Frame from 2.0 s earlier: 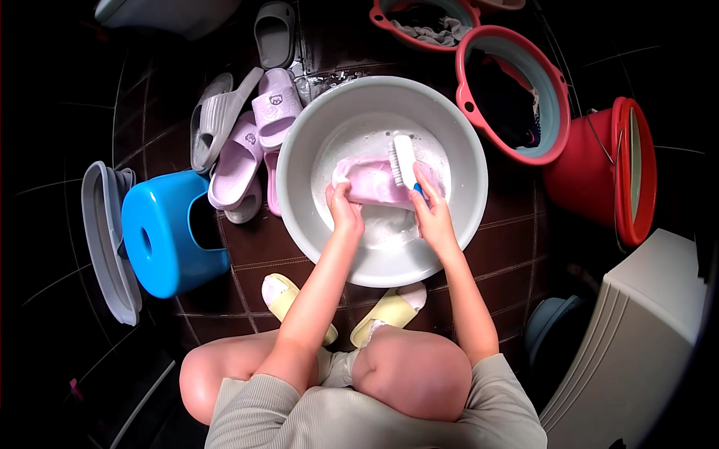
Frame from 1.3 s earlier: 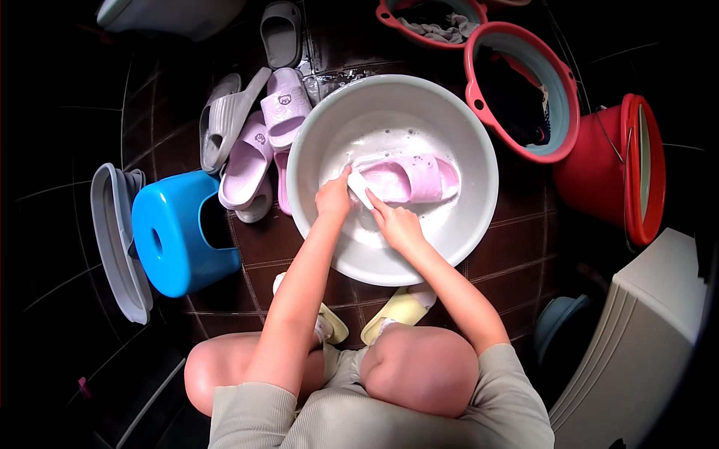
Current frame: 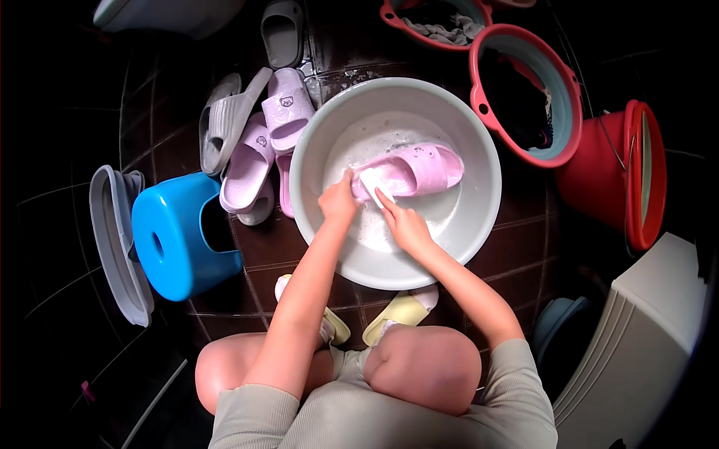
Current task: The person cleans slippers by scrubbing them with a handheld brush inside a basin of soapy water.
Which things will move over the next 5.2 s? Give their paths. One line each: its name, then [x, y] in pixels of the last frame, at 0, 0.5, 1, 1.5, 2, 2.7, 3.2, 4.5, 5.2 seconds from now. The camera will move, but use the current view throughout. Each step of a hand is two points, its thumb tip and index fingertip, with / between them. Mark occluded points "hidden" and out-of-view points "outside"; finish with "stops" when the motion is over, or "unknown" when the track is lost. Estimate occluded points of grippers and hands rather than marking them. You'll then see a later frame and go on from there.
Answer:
pink slipper: [408, 173] [405, 163] [389, 156] [387, 169] [368, 171] stops
white scrub brush with blue handle: [377, 192] [409, 205] [459, 192] [443, 184] [400, 188] [394, 146] [398, 156] [396, 184] [396, 183]
left hand: [357, 201]/[348, 170] [359, 197]/[374, 160] [352, 167]/[349, 151] [390, 197]/[390, 142] [376, 203]/[363, 149] stops
right hand: [382, 212]/[375, 189] [412, 227]/[413, 202] [451, 220]/[465, 191] [437, 191]/[453, 179] [412, 206]/[411, 180] [398, 174]/[393, 150] [404, 176]/[399, 152] [403, 202]/[399, 178] [405, 202]/[404, 178]

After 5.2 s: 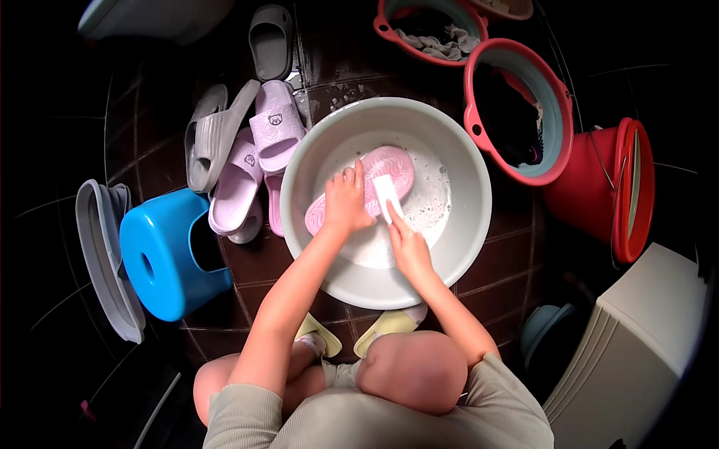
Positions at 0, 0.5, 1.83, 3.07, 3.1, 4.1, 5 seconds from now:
pink slipper: [361, 189] [369, 193] [362, 196] [375, 208] stops
white scrub brush with blue handle: [389, 202] [402, 175] [392, 181] [440, 206] [439, 206] [373, 203] [398, 178]
left hand: [369, 216]/[356, 162] [376, 219]/[361, 166] [369, 219]/[357, 170] [367, 230]/[351, 207] [366, 229]/[351, 208] [367, 221]/[344, 200] [368, 220]/[344, 203]
right hand: [397, 222]/[396, 197] [400, 202]/[398, 178] [393, 204]/[393, 180] [436, 223]/[450, 201] [435, 224]/[450, 201] [378, 224]/[376, 197] [389, 205]/[394, 179]

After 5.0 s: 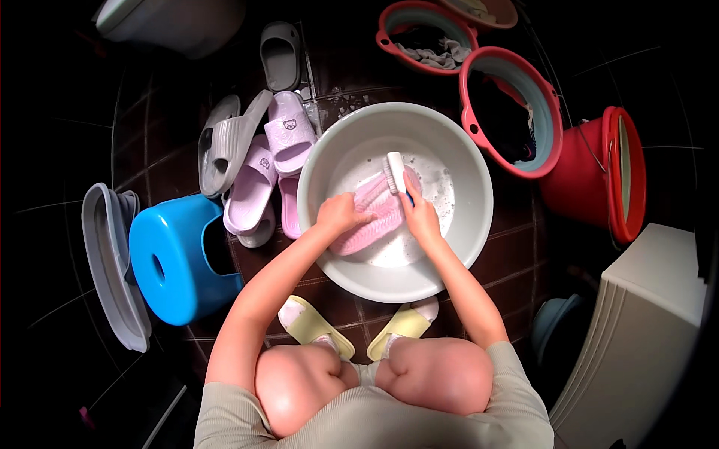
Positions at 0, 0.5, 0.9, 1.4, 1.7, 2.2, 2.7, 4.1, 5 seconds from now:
pink slipper: [375, 211] [370, 212] [369, 213] [371, 215] [369, 213] [380, 212] [372, 199] [364, 201] [364, 194]
white scrub brush with blue handle: [399, 180] [368, 204] [370, 204] [399, 181] [403, 176] [432, 178] [377, 207] [369, 214] [401, 193]
left hand: [372, 222]/[348, 209] [370, 223]/[345, 210] [369, 223]/[345, 210] [372, 222]/[346, 210] [371, 221]/[346, 205] [372, 250]/[364, 192] [361, 243]/[349, 186] [360, 240]/[346, 184] [350, 232]/[356, 179]
right hand: [392, 205]/[395, 181] [379, 218]/[377, 194] [385, 216]/[382, 194] [391, 208]/[390, 187] [403, 194]/[405, 173] [429, 193]/[434, 174] [383, 230]/[381, 205] [380, 229]/[375, 206] [407, 213]/[410, 189]

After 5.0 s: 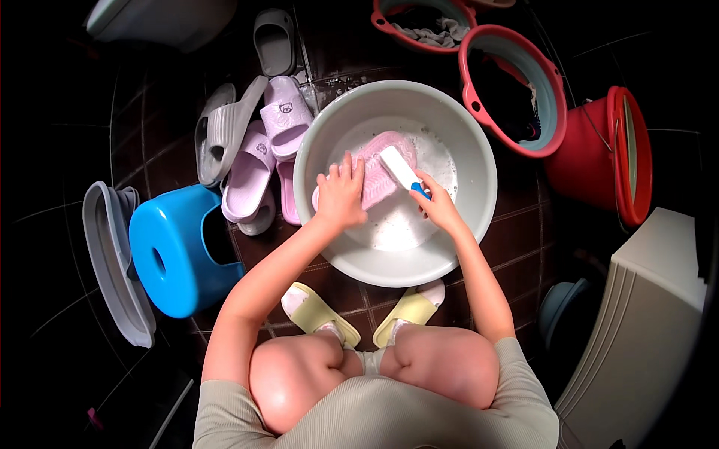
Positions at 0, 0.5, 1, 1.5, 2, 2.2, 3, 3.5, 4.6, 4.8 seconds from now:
pink slipper: [366, 174] [364, 174] [363, 172] [361, 172] [364, 180] [375, 192] [364, 189] [366, 190] [352, 197] [350, 199]
white scrub brush with blue handle: [404, 173] [400, 172] [413, 156] [411, 158] [397, 189] [431, 169] [384, 181] [389, 194] [430, 164] [425, 156]
left hand: [353, 214]/[358, 160] [358, 206]/[356, 158] [361, 203]/[354, 155] [359, 204]/[353, 156] [355, 217]/[360, 166] [359, 227]/[370, 178] [354, 224]/[360, 174] [367, 228]/[356, 169] [358, 236]/[352, 170] [379, 229]/[368, 164]
right hand: [411, 193]/[414, 168] [400, 195]/[399, 170] [406, 178]/[409, 154] [406, 179]/[410, 154] [402, 204]/[399, 180] [421, 185]/[422, 164] [386, 201]/[383, 177] [390, 212]/[387, 186] [429, 181]/[429, 159] [423, 171]/[424, 150]

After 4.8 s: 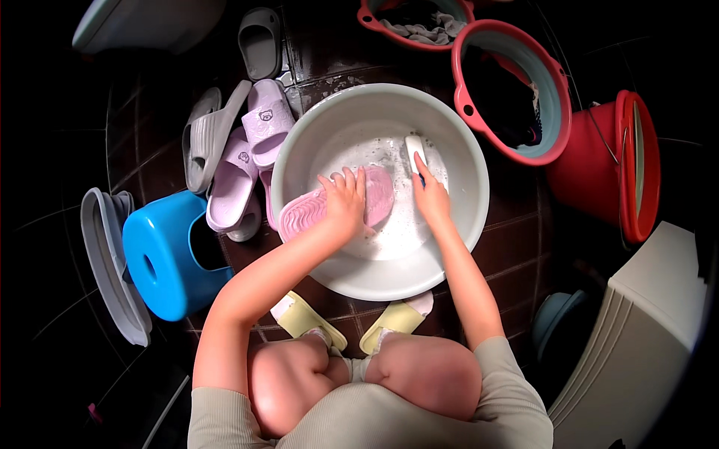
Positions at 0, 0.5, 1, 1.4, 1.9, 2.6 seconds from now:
white scrub brush with blue handle: [418, 162] [383, 213] [384, 179] [384, 171] [378, 211] [384, 192]
left hand: [367, 236]/[356, 170] [365, 228]/[356, 169] [373, 224]/[359, 166] stops
right hand: [415, 177]/[417, 155] [382, 230]/[385, 202] [380, 204]/[382, 178] [379, 194]/[380, 170] [376, 225]/[375, 199] [380, 208]/[384, 181]

